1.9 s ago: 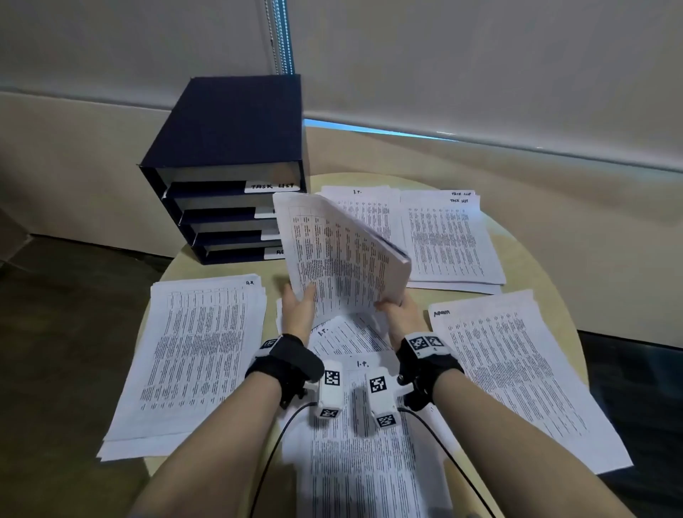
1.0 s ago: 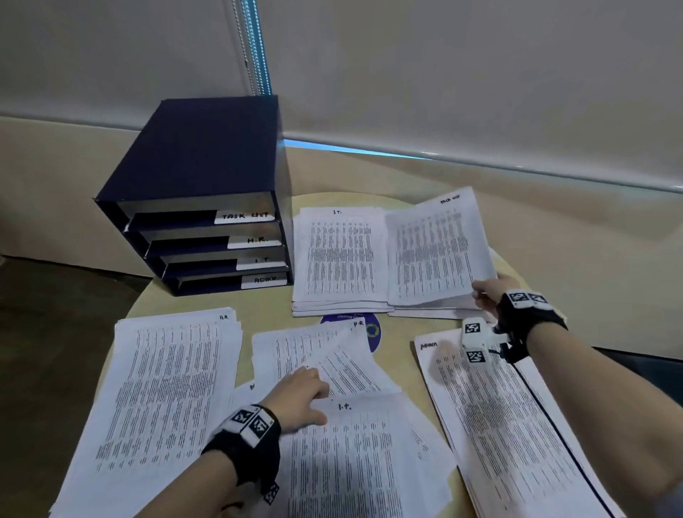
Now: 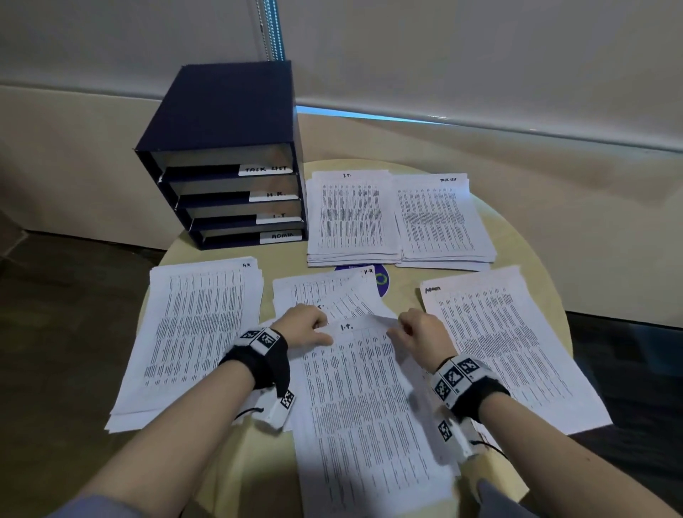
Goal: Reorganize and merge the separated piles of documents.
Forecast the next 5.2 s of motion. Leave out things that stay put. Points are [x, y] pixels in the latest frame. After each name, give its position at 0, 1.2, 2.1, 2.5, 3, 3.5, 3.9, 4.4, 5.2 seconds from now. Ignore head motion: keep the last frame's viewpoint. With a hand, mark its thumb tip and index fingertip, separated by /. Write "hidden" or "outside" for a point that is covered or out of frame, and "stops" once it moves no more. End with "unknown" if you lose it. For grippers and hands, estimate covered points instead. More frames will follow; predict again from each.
I.T. paper sheets: [368, 417] [364, 435] [375, 427] [386, 415] [383, 411] [394, 415] [397, 416] [402, 400] [404, 418]
H.R. paper sheets: [304, 292] [304, 292] [304, 292] [304, 292] [304, 292] [304, 292] [304, 292] [304, 292] [307, 383]
left hand: [333, 341]/[313, 328] [327, 339]/[321, 333] [327, 308]/[323, 316] [322, 321]/[314, 321] [332, 324]/[309, 331] [292, 330]/[301, 326] [307, 306]/[317, 305] [291, 284]/[297, 282] [303, 328]/[293, 300]
right hand: [392, 329]/[405, 341] [405, 351]/[395, 353] [402, 345]/[401, 342] [413, 336]/[411, 332] [406, 326]/[405, 328] [431, 346]/[430, 342] [418, 343]/[420, 337] [442, 343]/[447, 331] [439, 349]/[437, 351]

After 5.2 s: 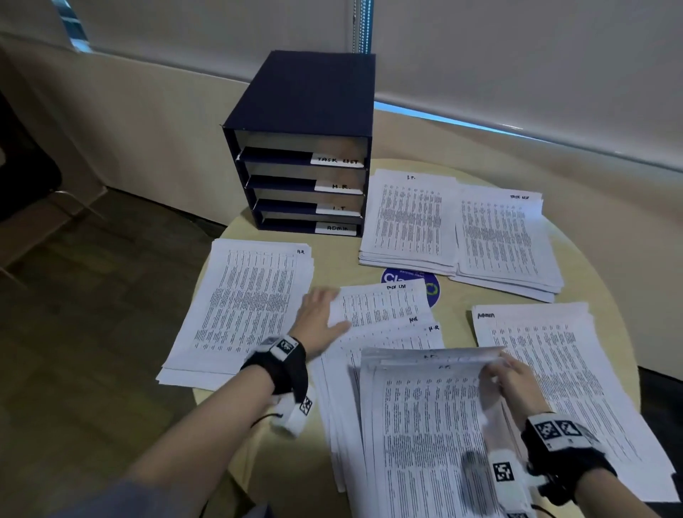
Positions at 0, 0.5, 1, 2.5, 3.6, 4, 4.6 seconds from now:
I.T. paper sheets: [435, 436] [428, 439] [428, 434] [394, 234] [415, 217] stops
H.R. paper sheets: [347, 379] [353, 398] [349, 392] [386, 361] [425, 415] [415, 424] [417, 437]
Task List paper sheets: [384, 304] hidden hidden hidden [418, 310] stops
left hand: [348, 323]/[341, 294] [356, 344]/[367, 341] [349, 323]/[346, 325] [360, 256]/[337, 256] [389, 354]/[378, 350] [375, 339]/[370, 333] [386, 335]/[384, 326]
right hand: [485, 374]/[483, 376] [479, 368]/[481, 372] [477, 366]/[480, 369] [420, 285]/[429, 270] [447, 334]/[448, 335] [438, 344]/[452, 346] [452, 365]/[459, 370]

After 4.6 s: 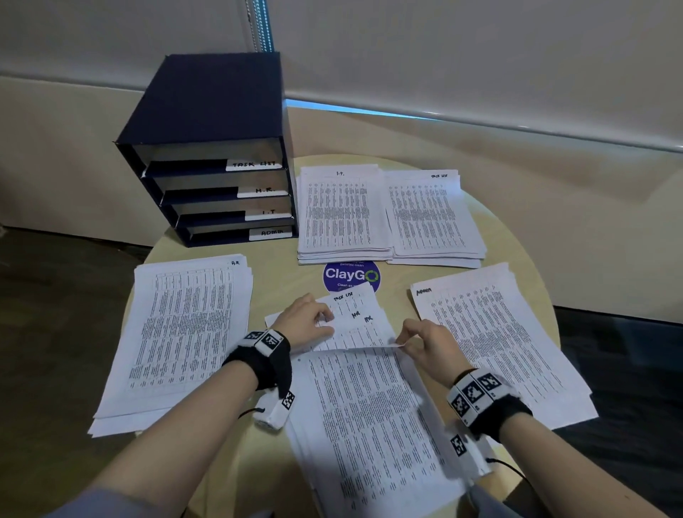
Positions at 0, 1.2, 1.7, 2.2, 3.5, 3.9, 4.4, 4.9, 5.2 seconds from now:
H.R. paper sheets: [374, 422] [374, 419] [369, 423] [377, 422] [370, 423] [383, 424] [379, 419] [369, 257] [351, 262]
Task List paper sheets: [347, 302] [347, 302] [347, 302] [347, 302] hidden [347, 330] [350, 322] [350, 368] [350, 368]
left hand: [334, 330]/[331, 321] [338, 335]/[337, 328] [348, 327]/[342, 337] [345, 341]/[338, 341] [304, 333]/[302, 332] [303, 305]/[307, 298] [320, 317]/[313, 319] [317, 253]/[302, 229] [313, 289]/[292, 264]
right hand: [398, 345]/[403, 348] [393, 342]/[396, 334] [395, 349]/[395, 347] [394, 350]/[393, 327] [401, 357]/[401, 352] [402, 354]/[402, 352] [405, 348]/[403, 342] [433, 256]/[438, 248] [380, 290]/[397, 266]

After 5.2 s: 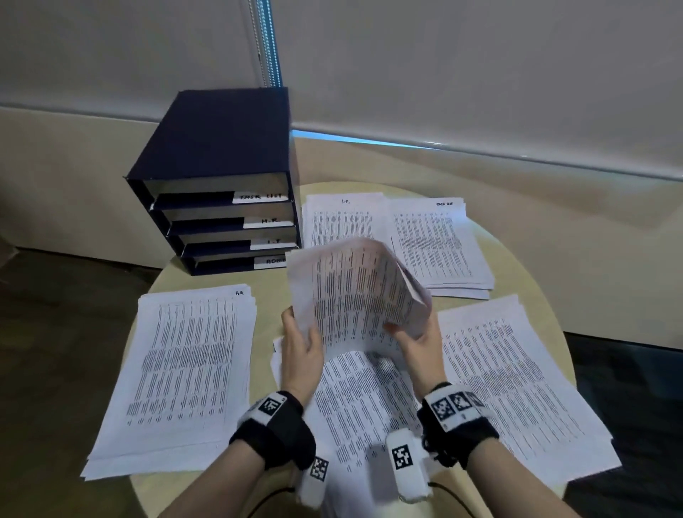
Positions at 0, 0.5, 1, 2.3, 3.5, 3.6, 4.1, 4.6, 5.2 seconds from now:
H.R. paper sheets: [355, 299] [288, 296] [192, 374] [181, 376] stops
Task List paper sheets: [357, 406] [357, 406] [357, 406] [380, 443] [370, 433] [372, 435] [374, 444] [382, 458] [386, 453]
left hand: [316, 324]/[295, 299] [229, 333]/[221, 308] [125, 406]/[101, 400] [288, 336]/[290, 338] [299, 355]/[298, 359] [301, 354]/[300, 358] [313, 350]/[314, 350] [259, 348]/[275, 342] [309, 341]/[279, 345]
right hand: [386, 328]/[403, 303] [393, 379]/[398, 359] [379, 396]/[417, 367] [425, 400]/[430, 383] [397, 356]/[400, 356] [397, 357]/[402, 356] [403, 357]/[397, 352] [415, 378]/[412, 380] [426, 377]/[425, 376]

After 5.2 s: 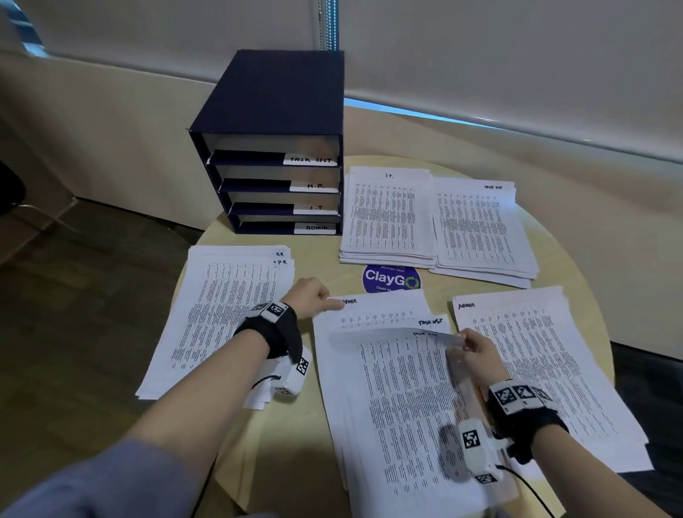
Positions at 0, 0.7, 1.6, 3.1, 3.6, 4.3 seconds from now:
Task List paper sheets: [411, 417] [399, 327] [486, 225] [486, 234] stops
Admin paper sheets: [374, 313] [374, 313] [374, 313] [417, 398] [412, 393] [416, 403]
left hand: [344, 305]/[316, 304] [369, 317]/[351, 297] [356, 329]/[349, 302] [332, 312]/[337, 303] [351, 304]/[349, 305] [328, 320]/[327, 318]
right hand: [456, 354]/[456, 353] [464, 301]/[460, 290] [531, 272]/[528, 260] [446, 333]/[445, 326] [429, 329]/[430, 324] [448, 342]/[443, 336]

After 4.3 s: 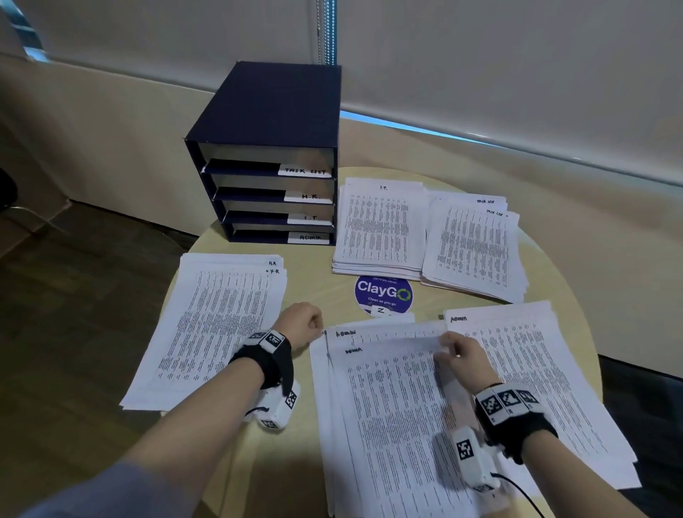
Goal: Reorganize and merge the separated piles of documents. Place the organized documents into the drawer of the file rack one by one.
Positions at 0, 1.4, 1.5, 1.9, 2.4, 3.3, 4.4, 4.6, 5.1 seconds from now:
Admin paper sheets: [403, 419] [499, 387] [494, 388] hidden hidden hidden hidden hidden hidden
Admin paper stack: [536, 385] [511, 390] [505, 390] [424, 390] [396, 390] [397, 285] [395, 275] [391, 273] [392, 266]
left hand: [319, 330]/[319, 329] [455, 339]/[426, 333] [441, 342]/[420, 337] [380, 333]/[362, 323] [344, 332]/[342, 333] [351, 263]/[335, 244] [347, 276]/[348, 268] [334, 278]/[323, 271] [335, 175]/[341, 206]
right hand: [439, 356]/[434, 349] [542, 344]/[569, 349] [535, 355]/[560, 356] [462, 363]/[478, 370] [442, 361]/[456, 360] [433, 254]/[445, 246] [461, 249]/[476, 223] [451, 251]/[446, 240] [441, 276]/[446, 261]

